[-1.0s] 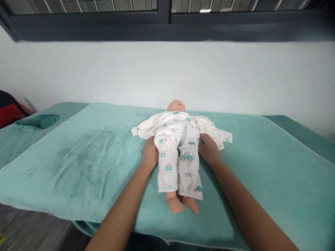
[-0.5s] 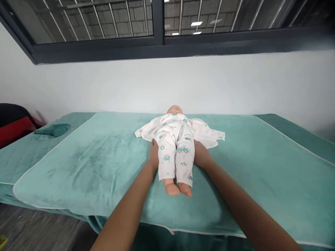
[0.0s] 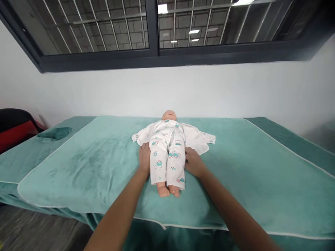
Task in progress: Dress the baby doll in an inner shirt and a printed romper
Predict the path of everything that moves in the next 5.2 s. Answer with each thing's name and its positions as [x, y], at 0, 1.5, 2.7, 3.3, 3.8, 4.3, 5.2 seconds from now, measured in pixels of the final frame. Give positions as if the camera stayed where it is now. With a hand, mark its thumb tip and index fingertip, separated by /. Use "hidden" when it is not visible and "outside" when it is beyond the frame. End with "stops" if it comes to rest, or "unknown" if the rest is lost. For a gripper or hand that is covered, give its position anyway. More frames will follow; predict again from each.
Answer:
white printed baby pants: [168, 153] [161, 167] [167, 160] [166, 163] [167, 167] stops
white printed baby shirt: [173, 127] [173, 127] [173, 127] [173, 127] [173, 127] [173, 127] [171, 135]
right hand: [184, 158]/[179, 160] [169, 209]/[166, 212] [185, 193]/[179, 189] [191, 204]/[181, 201] [194, 217]/[185, 214] [190, 218]/[184, 219] [194, 136]/[196, 137]

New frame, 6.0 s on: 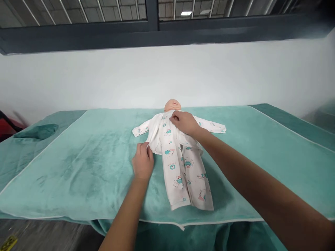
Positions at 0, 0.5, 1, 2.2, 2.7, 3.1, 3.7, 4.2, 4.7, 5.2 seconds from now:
white printed baby shirt: [173, 131] [169, 127] [168, 128] [172, 122] [175, 126] [176, 120] [177, 125] stops
left hand: [149, 148]/[149, 145] [155, 150]/[159, 145] [178, 146]/[182, 146] [161, 147]/[164, 146] [167, 149]/[168, 143] [172, 142]/[177, 142] [174, 108]/[174, 111] [174, 107]/[175, 108] stops
right hand: [172, 119]/[175, 122] [161, 115]/[166, 120] [157, 132]/[160, 123] [166, 114]/[178, 119] [176, 109]/[176, 109] [176, 109]/[182, 113] [178, 104]/[179, 110] [177, 104]/[177, 109] [176, 107]/[179, 111] [175, 109]/[175, 111]

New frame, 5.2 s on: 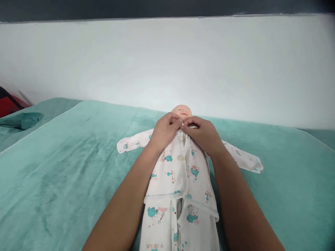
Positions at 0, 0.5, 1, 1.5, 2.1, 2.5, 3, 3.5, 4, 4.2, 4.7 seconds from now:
left hand: [182, 122]/[183, 123] [180, 126]/[182, 121] [180, 127]/[180, 119] [180, 126]/[180, 121] [180, 126]/[179, 120] [178, 126]/[182, 125] [183, 140]/[181, 144] [182, 138]/[179, 143] [185, 140]/[184, 141] [185, 141]/[185, 139] [188, 146]/[187, 141]
right hand: [183, 127]/[183, 129] [183, 129]/[183, 126] [181, 129]/[184, 124] [182, 129]/[184, 129] [185, 128]/[185, 127] [190, 123]/[191, 124] [186, 147]/[202, 151] [190, 146]/[191, 149] [190, 148]/[187, 140] [188, 150]/[187, 140] [184, 154]/[182, 143]

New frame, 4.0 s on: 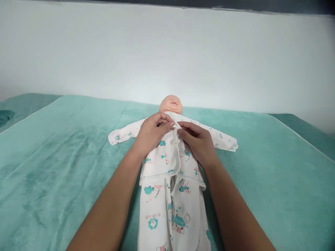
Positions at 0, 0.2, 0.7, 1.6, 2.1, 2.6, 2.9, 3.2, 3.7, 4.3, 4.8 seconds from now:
left hand: [174, 124]/[173, 125] [174, 124]/[174, 123] [177, 129]/[176, 125] [172, 127]/[170, 124] [173, 124]/[172, 123] [174, 141]/[173, 141] [173, 141]/[169, 143] [174, 140]/[171, 140] [178, 143]/[174, 142] [177, 142]/[172, 141] [176, 139]/[173, 142]
right hand: [179, 131]/[176, 125] [178, 133]/[176, 125] [174, 137]/[172, 128] [177, 131]/[176, 126] [180, 129]/[178, 128] [178, 152]/[181, 146] [176, 148]/[181, 148] [181, 150]/[180, 152] [181, 138]/[188, 147] [178, 138]/[180, 149] [174, 147]/[179, 144]

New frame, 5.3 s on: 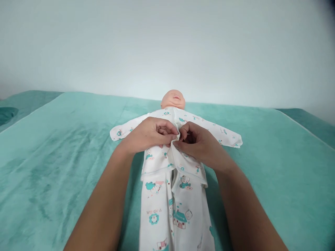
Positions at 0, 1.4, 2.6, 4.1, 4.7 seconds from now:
left hand: [177, 139]/[177, 139] [175, 140]/[176, 138] [167, 133]/[173, 136] [176, 131]/[179, 124] [161, 119]/[171, 109]
right hand: [176, 144]/[185, 141] [176, 144]/[184, 143] [183, 133]/[187, 139] [162, 188]/[172, 191] [189, 123]/[188, 114]

